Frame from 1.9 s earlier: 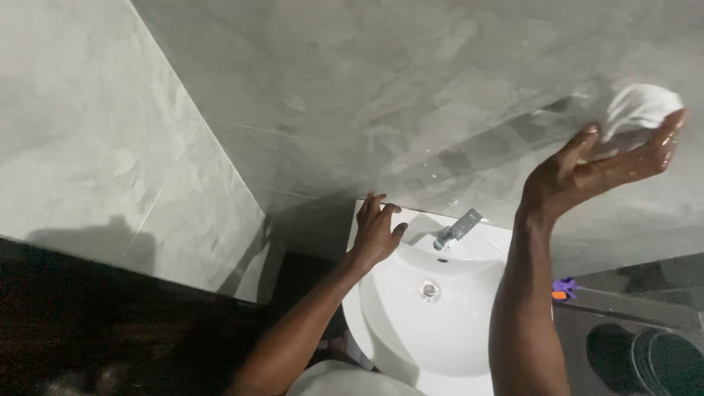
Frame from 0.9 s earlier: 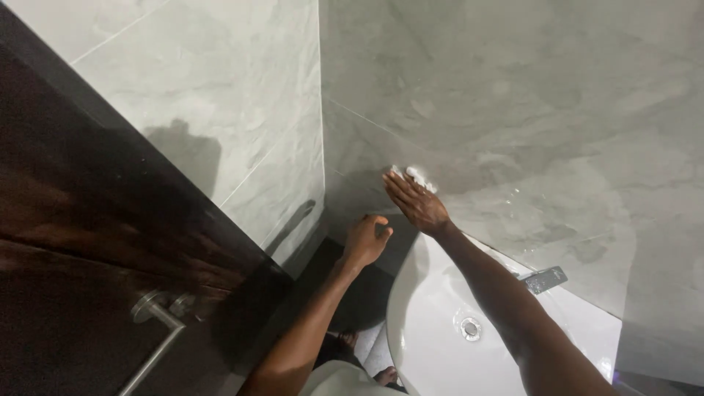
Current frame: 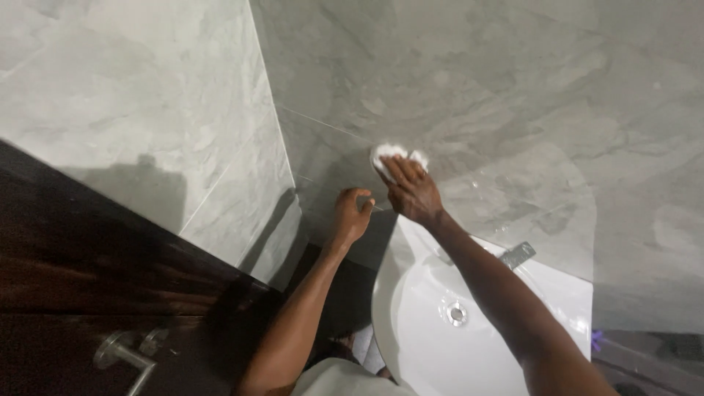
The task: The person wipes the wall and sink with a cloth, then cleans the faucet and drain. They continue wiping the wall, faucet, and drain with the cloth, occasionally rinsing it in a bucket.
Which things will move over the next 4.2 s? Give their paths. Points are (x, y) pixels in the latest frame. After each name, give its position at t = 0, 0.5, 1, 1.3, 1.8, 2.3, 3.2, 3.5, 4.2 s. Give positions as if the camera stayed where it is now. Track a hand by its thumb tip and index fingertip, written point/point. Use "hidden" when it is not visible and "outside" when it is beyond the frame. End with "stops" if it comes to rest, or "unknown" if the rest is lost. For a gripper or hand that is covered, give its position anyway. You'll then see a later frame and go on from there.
white cloth: (398, 161) (445, 182) (415, 84) (374, 135) (539, 173) (666, 113) outside outside (462, 210)
left hand: (372, 200)/(368, 192) (373, 201)/(365, 187) (375, 196)/(360, 178) (365, 204)/(357, 189) (413, 207)/(408, 188) (431, 217)/(428, 196) (445, 226)/(443, 207) (437, 235)/(435, 219) (423, 226)/(421, 213)
right hand: (394, 185)/(378, 169) (446, 204)/(427, 187) (381, 117)/(395, 80) (378, 159)/(356, 141) (517, 189)/(525, 163) (602, 110)/(676, 99) (677, 178)/outside (657, 228)/outside (462, 222)/(468, 209)

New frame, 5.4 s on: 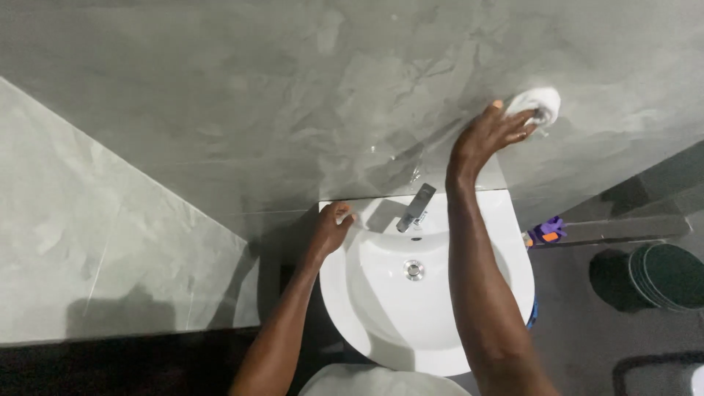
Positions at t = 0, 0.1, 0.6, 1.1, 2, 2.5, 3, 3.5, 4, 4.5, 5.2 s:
white cloth: (535, 109) (513, 89) (366, 128) (369, 199) (335, 301) (364, 201) (404, 227) (433, 192) (470, 196) (495, 221) (445, 237)
left hand: (354, 215)/(347, 205) (350, 211)/(343, 202) (328, 204)/(321, 194) (317, 213)/(310, 207) (343, 218)/(338, 211) (338, 219)/(336, 212) (358, 221)/(355, 214) (382, 219)/(379, 212) (381, 222)/(377, 214) (384, 224)/(379, 218) (378, 231)/(373, 225)
right hand: (498, 108)/(534, 111) (464, 96)/(514, 89) (361, 146)/(340, 137) (358, 215)/(367, 190) (354, 313)/(330, 306) (375, 222)/(356, 198) (408, 249)/(394, 231) (423, 214)/(423, 191) (467, 203)/(474, 187) (489, 240)/(493, 219) (443, 250)/(439, 237)

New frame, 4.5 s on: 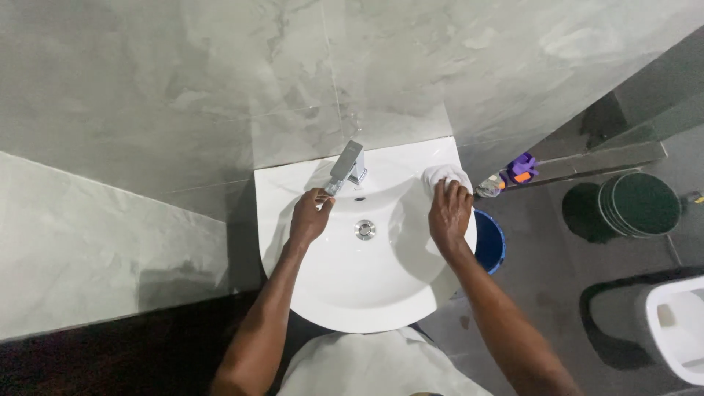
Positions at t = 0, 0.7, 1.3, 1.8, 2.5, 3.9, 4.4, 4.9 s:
white cloth: (445, 181) (403, 204) (360, 276) (409, 271) (277, 237) (308, 237) (322, 186) (384, 179)
left hand: (332, 200)/(327, 194) (325, 208)/(321, 202) (327, 217)/(322, 209) (322, 215)/(319, 207) (277, 190)/(274, 183) (299, 188)/(297, 180) (288, 190)/(286, 182) (309, 191)/(307, 183)
right hand: (442, 202)/(444, 179) (401, 218)/(397, 204) (355, 276)/(348, 263) (409, 287)/(403, 264) (274, 249)/(266, 229) (303, 229)/(308, 225) (330, 198)/(319, 185) (390, 196)/(379, 175)

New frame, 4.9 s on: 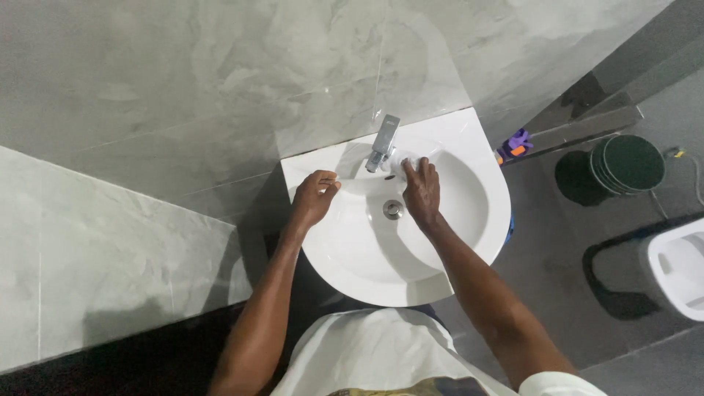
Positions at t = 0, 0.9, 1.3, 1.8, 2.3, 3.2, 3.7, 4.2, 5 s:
white cloth: (409, 166) (361, 164) (393, 174) (397, 202) (375, 242) (332, 251) (426, 265) (419, 218) (392, 215)
left hand: (338, 183)/(334, 176) (345, 190)/(339, 182) (345, 195)/(340, 189) (341, 202)/(334, 195) (349, 203)/(342, 196) (346, 199)/(339, 191) (358, 202)/(352, 194) (352, 203)/(344, 195) (353, 205)/(344, 198)
right hand: (415, 182)/(404, 163) (352, 170)/(349, 163) (394, 190)/(388, 175) (367, 206)/(390, 187) (376, 255)/(374, 239) (323, 258)/(331, 237) (428, 277)/(416, 268) (399, 237)/(408, 202) (389, 226)/(389, 207)

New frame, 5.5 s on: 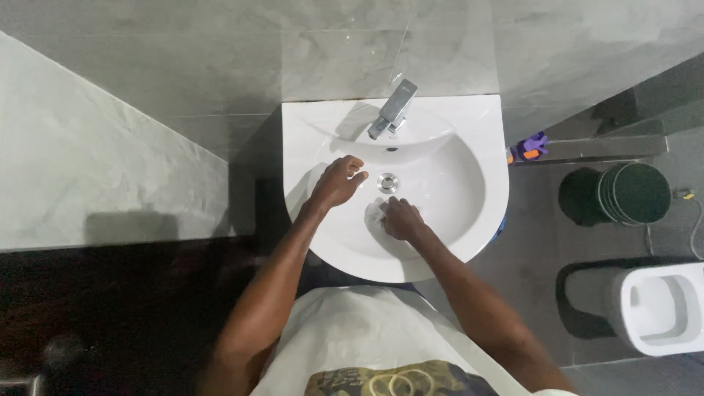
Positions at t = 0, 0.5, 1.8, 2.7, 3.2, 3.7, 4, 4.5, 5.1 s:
left hand: (366, 174)/(358, 166) (356, 177)/(349, 169) (360, 179)/(352, 170) (368, 180)/(361, 171) (370, 179)/(363, 170) (370, 179)/(362, 169) (372, 178)/(364, 168) (375, 181)/(368, 171) (377, 193)/(376, 181)
right hand: (384, 222)/(384, 210) (392, 214)/(390, 197) (387, 217)/(392, 196) (388, 218)/(392, 198) (387, 221)/(393, 195) (389, 222)/(393, 208) (390, 223)/(396, 204) (386, 222)/(389, 209) (388, 223)/(402, 194)

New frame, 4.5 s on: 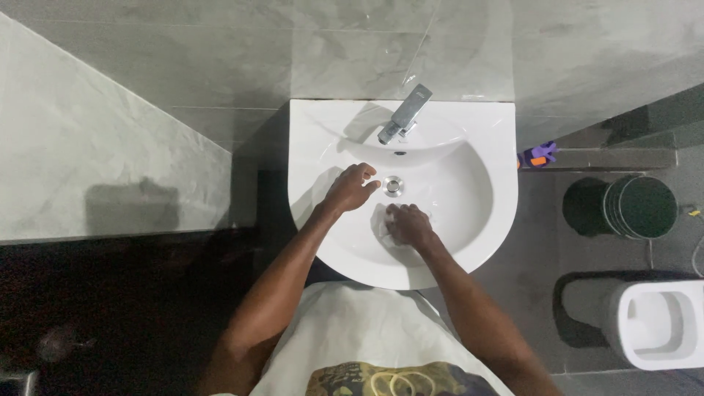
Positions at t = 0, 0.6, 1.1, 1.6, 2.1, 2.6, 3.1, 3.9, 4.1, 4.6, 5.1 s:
white cloth: (393, 223) (392, 226) (390, 230) (428, 174) (361, 181) (394, 184) (356, 218) (305, 136) (289, 189) (353, 191) (346, 171)
left hand: (379, 184)/(371, 173) (379, 195)/(379, 184) (376, 194)/(380, 192) (367, 182)/(366, 176) (345, 187)/(345, 180) (344, 179)/(342, 172) (334, 161)/(334, 155) (284, 135)/(282, 128) (290, 137)/(288, 130) (310, 146)/(310, 140) (317, 155)/(315, 148)
right hand: (387, 225)/(390, 212) (389, 226)/(404, 198) (383, 227)/(398, 213) (414, 189)/(435, 167) (340, 190)/(359, 169) (403, 199)/(394, 177) (350, 236)/(351, 214) (316, 157)/(298, 134) (316, 212)/(282, 193) (356, 206)/(349, 182) (345, 187)/(349, 171)

